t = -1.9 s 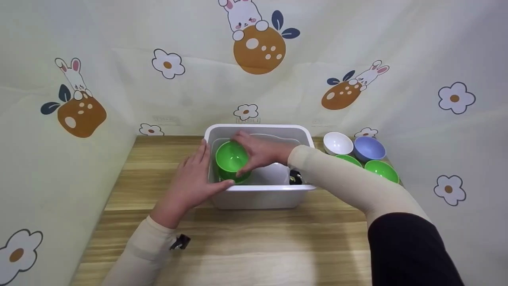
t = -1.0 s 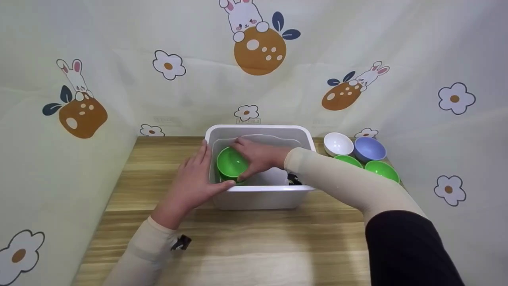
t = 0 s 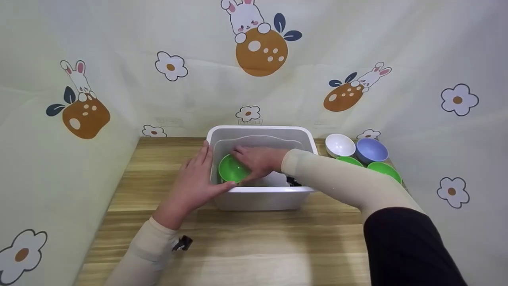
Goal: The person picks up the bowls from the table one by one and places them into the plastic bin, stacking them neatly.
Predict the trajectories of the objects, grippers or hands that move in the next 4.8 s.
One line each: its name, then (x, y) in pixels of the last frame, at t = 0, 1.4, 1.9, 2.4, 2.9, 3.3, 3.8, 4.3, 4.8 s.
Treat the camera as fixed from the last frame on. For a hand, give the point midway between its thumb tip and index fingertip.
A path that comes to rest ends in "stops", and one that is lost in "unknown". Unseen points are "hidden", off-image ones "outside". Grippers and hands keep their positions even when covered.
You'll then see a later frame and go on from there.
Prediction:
right hand: (231, 170) (237, 160) (258, 150) (297, 153) (327, 163) (338, 168) (350, 169) (378, 170) (386, 176)

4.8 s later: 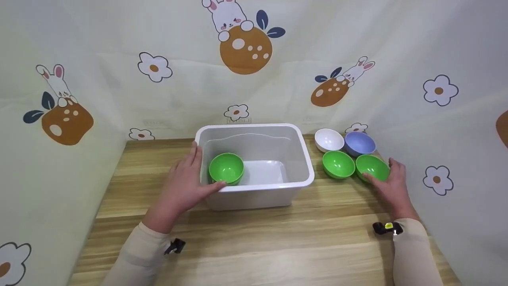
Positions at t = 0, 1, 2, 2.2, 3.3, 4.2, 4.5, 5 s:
green plastic bowl: (372, 168) (371, 168) (373, 168) (373, 168) (372, 163) (356, 152) (351, 150) (343, 145)
right hand: (375, 168) (372, 170) (372, 170) (372, 171) (369, 164) (355, 154) (349, 150) (342, 146)

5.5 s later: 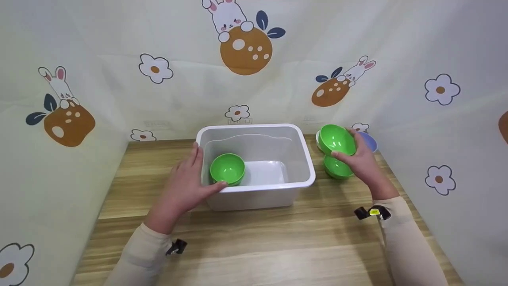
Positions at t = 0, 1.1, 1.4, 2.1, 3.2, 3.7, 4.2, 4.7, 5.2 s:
green plastic bowl: (337, 141) (318, 134) (312, 133) (299, 132) (282, 133) (272, 133) (263, 134) (258, 137) (249, 139)
right hand: (336, 142) (316, 135) (309, 134) (295, 134) (279, 136) (270, 135) (262, 137) (257, 140) (247, 141)

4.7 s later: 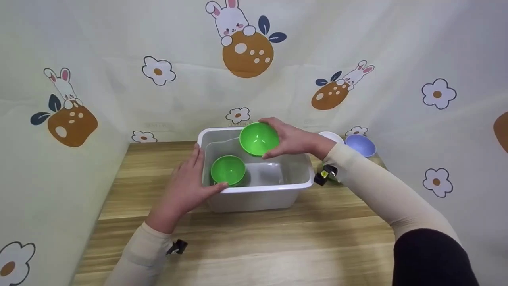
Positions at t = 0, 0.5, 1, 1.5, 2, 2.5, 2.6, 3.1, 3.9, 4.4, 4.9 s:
green plastic bowl: (259, 139) (249, 140) (241, 142) (234, 143) (229, 148) (227, 156) (227, 158) (224, 164) (225, 168) stops
right hand: (257, 142) (247, 143) (240, 144) (233, 145) (228, 150) (225, 159) (225, 160) (222, 165) (222, 170) stops

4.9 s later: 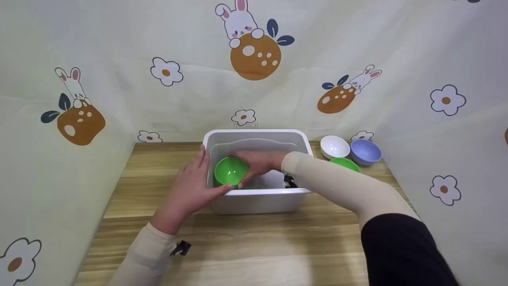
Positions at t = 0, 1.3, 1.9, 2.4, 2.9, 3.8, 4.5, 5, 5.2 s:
right hand: (228, 174) (280, 143) (330, 157) (346, 164) (344, 169) (341, 170) stops

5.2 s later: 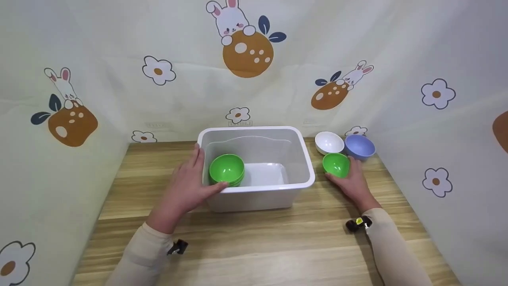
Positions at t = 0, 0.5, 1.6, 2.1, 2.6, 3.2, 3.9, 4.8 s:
green plastic bowl: (336, 165) (337, 164) (335, 157) (336, 154) (336, 148) (331, 144) (321, 142) (309, 141)
right hand: (334, 167) (334, 166) (333, 159) (335, 155) (335, 149) (329, 144) (318, 142) (304, 142)

